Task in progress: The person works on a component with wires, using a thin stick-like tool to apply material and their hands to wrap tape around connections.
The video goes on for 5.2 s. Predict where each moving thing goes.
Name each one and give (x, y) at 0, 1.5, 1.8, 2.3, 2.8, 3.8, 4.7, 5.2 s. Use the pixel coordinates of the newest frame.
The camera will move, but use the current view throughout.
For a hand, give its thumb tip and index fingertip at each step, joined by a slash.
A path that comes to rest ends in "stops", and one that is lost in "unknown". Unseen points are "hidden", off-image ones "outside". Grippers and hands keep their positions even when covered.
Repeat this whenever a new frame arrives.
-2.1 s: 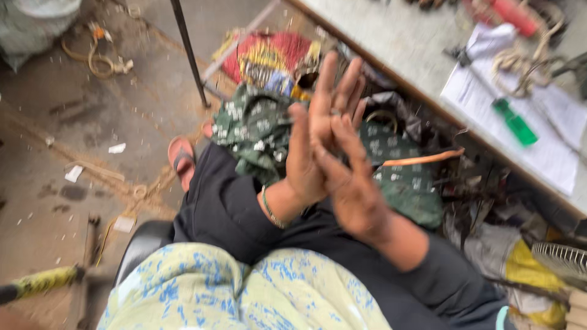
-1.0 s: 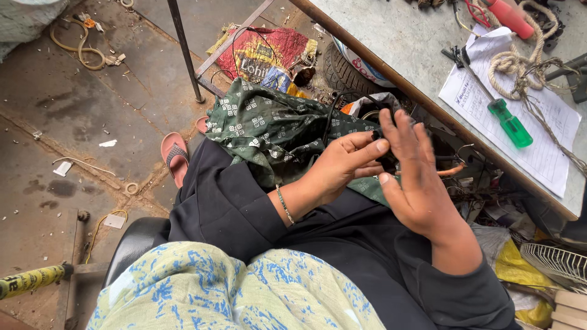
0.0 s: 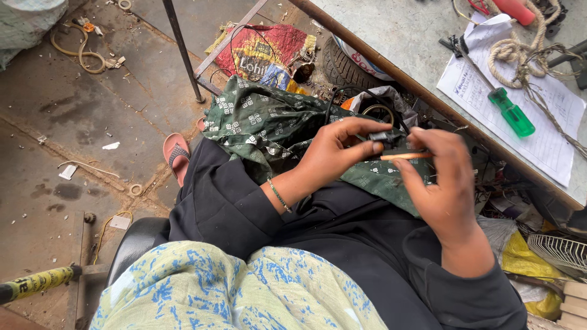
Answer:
black cable with orange wire end: (404, 157) (405, 134) (401, 132) (400, 127) (418, 161) (416, 174) (413, 160) (418, 164)
small black tape roll: (383, 138) (387, 160) (371, 175) (382, 171) (395, 159) (391, 161) (389, 171) (401, 165)
left hand: (376, 147)/(384, 126) (373, 149)/(381, 134) (374, 146)/(380, 134) (370, 142)/(376, 132) (392, 179)/(389, 169) (385, 163)/(383, 157) (375, 162)/(381, 146) (387, 180)/(390, 154)
right hand: (398, 163)/(412, 143) (389, 163)/(383, 152) (380, 179)/(367, 176) (391, 183)/(393, 163) (402, 172)/(406, 165) (395, 173)/(402, 147) (395, 180)/(396, 169) (397, 172)/(418, 164)

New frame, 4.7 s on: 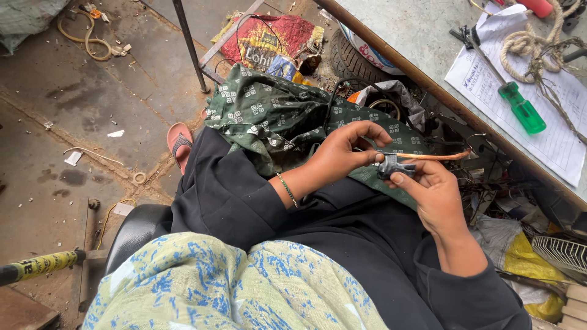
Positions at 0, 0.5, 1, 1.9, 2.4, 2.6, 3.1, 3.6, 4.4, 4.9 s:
black cable with orange wire end: (418, 157) (424, 160) (412, 174) (415, 162) (423, 162) (412, 157) (423, 176) (424, 165) (412, 175) (417, 162)
small black tape roll: (393, 168) (405, 161) (390, 160) (389, 172) (396, 164) (386, 138) (392, 149) (391, 168) (387, 153) (387, 160)
left hand: (379, 158)/(386, 141) (392, 177)/(396, 150) (384, 163)/(383, 161) (378, 163)/(386, 158) (389, 171)/(392, 155) (380, 148)/(386, 154) (384, 153)/(387, 151) (380, 166)/(402, 157) (386, 156)/(391, 145) (376, 160)/(396, 152)
right hand: (399, 177)/(400, 165) (401, 169)/(423, 161) (394, 178)/(399, 145) (404, 182)/(399, 169) (402, 177)/(415, 169) (403, 181)/(407, 175) (407, 178)/(404, 171) (397, 176)/(406, 158) (391, 178)/(396, 171) (396, 174)/(400, 154)

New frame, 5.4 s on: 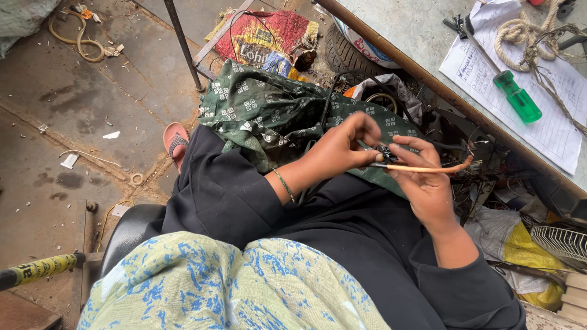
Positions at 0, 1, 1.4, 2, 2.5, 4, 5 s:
black cable with orange wire end: (411, 169) (414, 154) (414, 150) (413, 158) (424, 156) (410, 170) (416, 169)
small black tape roll: (384, 153) (383, 169) (390, 158) (375, 150) (394, 162) (388, 154) (383, 149)
left hand: (379, 155)/(376, 138) (370, 152)/(388, 144) (371, 152)/(389, 143) (385, 163)/(384, 145) (389, 172)/(401, 148) (375, 155)/(392, 143) (383, 160)/(391, 132)
right hand: (395, 171)/(394, 147) (392, 167)/(381, 156) (392, 168)/(402, 154) (397, 172)/(390, 168) (413, 157)/(404, 150) (393, 169)/(391, 162) (391, 168)/(392, 163)

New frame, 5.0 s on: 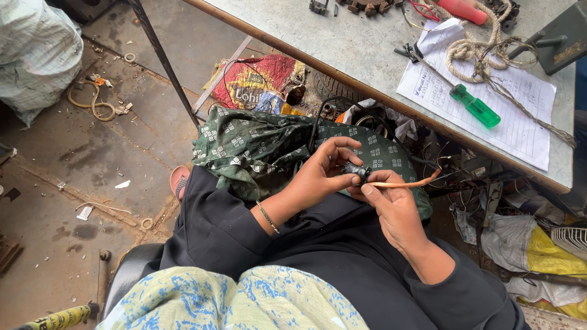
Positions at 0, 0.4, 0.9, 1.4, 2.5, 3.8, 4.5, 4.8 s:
black cable with orange wire end: (393, 185) (395, 189) (384, 198) (390, 181) (376, 200) (388, 182) (389, 189) (388, 191)
small black tape roll: (356, 171) (356, 175) (352, 180) (357, 183) (346, 182) (354, 191) (364, 186) (359, 187)
left hand: (357, 180)/(361, 154) (356, 179)/(360, 172) (353, 182)/(353, 155) (345, 181)/(358, 168) (349, 170)/(345, 175) (343, 179)/(357, 172) (359, 199)/(361, 178) (360, 200)/(360, 184)
right hand: (369, 187)/(369, 182) (372, 185)/(371, 182) (356, 197)/(359, 180) (365, 188)/(361, 181) (349, 207)/(356, 180) (357, 202)/(361, 192) (358, 193)/(377, 183) (364, 196)/(365, 177)

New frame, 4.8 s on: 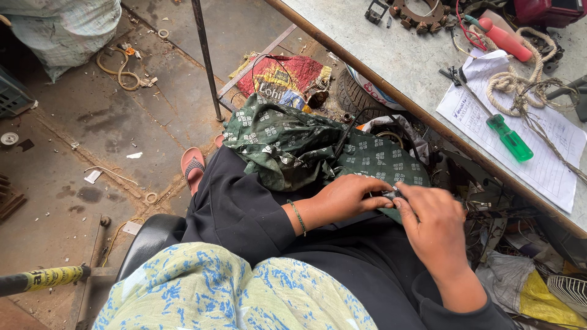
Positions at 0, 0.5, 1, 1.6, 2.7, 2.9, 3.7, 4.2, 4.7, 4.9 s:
black cable with orange wire end: (422, 202) (417, 217) (411, 202) (420, 198) (428, 191) (426, 197) (418, 208) (420, 206) (429, 198) (429, 199)
small black tape roll: (393, 193) (391, 201) (389, 188) (393, 188) (398, 189) (392, 196) (383, 174) (385, 172) (397, 199) (400, 219)
left hand: (391, 206)/(391, 190) (390, 207)/(389, 196) (381, 182)/(381, 175) (383, 192)/(390, 177) (387, 200)/(405, 167) (387, 205)/(400, 186) (390, 185)/(385, 168) (385, 177)/(389, 171) (394, 211)/(397, 194) (395, 227)/(403, 212)
right hand: (398, 203)/(402, 184) (399, 208)/(406, 198) (374, 228)/(383, 209) (391, 198)/(391, 182) (416, 189)/(396, 205) (410, 195)/(391, 205) (398, 200)/(392, 200) (404, 202)/(395, 196) (421, 194)/(411, 188) (423, 194)/(410, 190)

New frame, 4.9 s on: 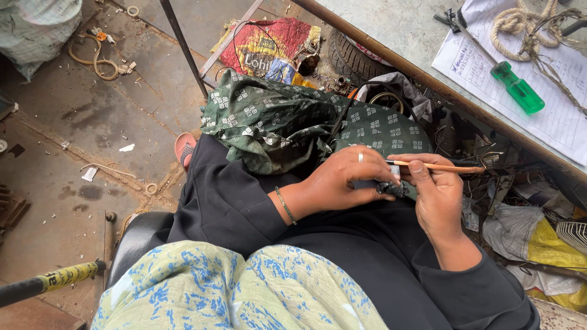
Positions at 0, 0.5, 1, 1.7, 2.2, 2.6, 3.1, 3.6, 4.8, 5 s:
black cable with orange wire end: (424, 165) (426, 161) (411, 181) (410, 171) (415, 171) (411, 154) (418, 160) (412, 169) (407, 157) (411, 166)
small black tape roll: (393, 190) (395, 201) (368, 134) (364, 146) (385, 149) (376, 162) (388, 168) (380, 154) (373, 170) (371, 167)
left hand: (388, 199)/(394, 182) (387, 202)/(399, 190) (369, 148)/(368, 121) (364, 153)/(371, 142) (374, 158)/(383, 132) (368, 155)/(381, 144) (376, 180)/(393, 152) (373, 161)/(381, 145) (369, 158)/(380, 150) (359, 156)/(379, 151)
right hand: (417, 161)/(403, 158) (420, 158)/(409, 156) (396, 180)/(390, 172) (378, 180)/(377, 151) (391, 165)/(388, 141) (383, 174)/(386, 158) (402, 173)/(399, 161) (390, 186)/(388, 175) (377, 187)/(384, 171) (379, 186)/(386, 169)

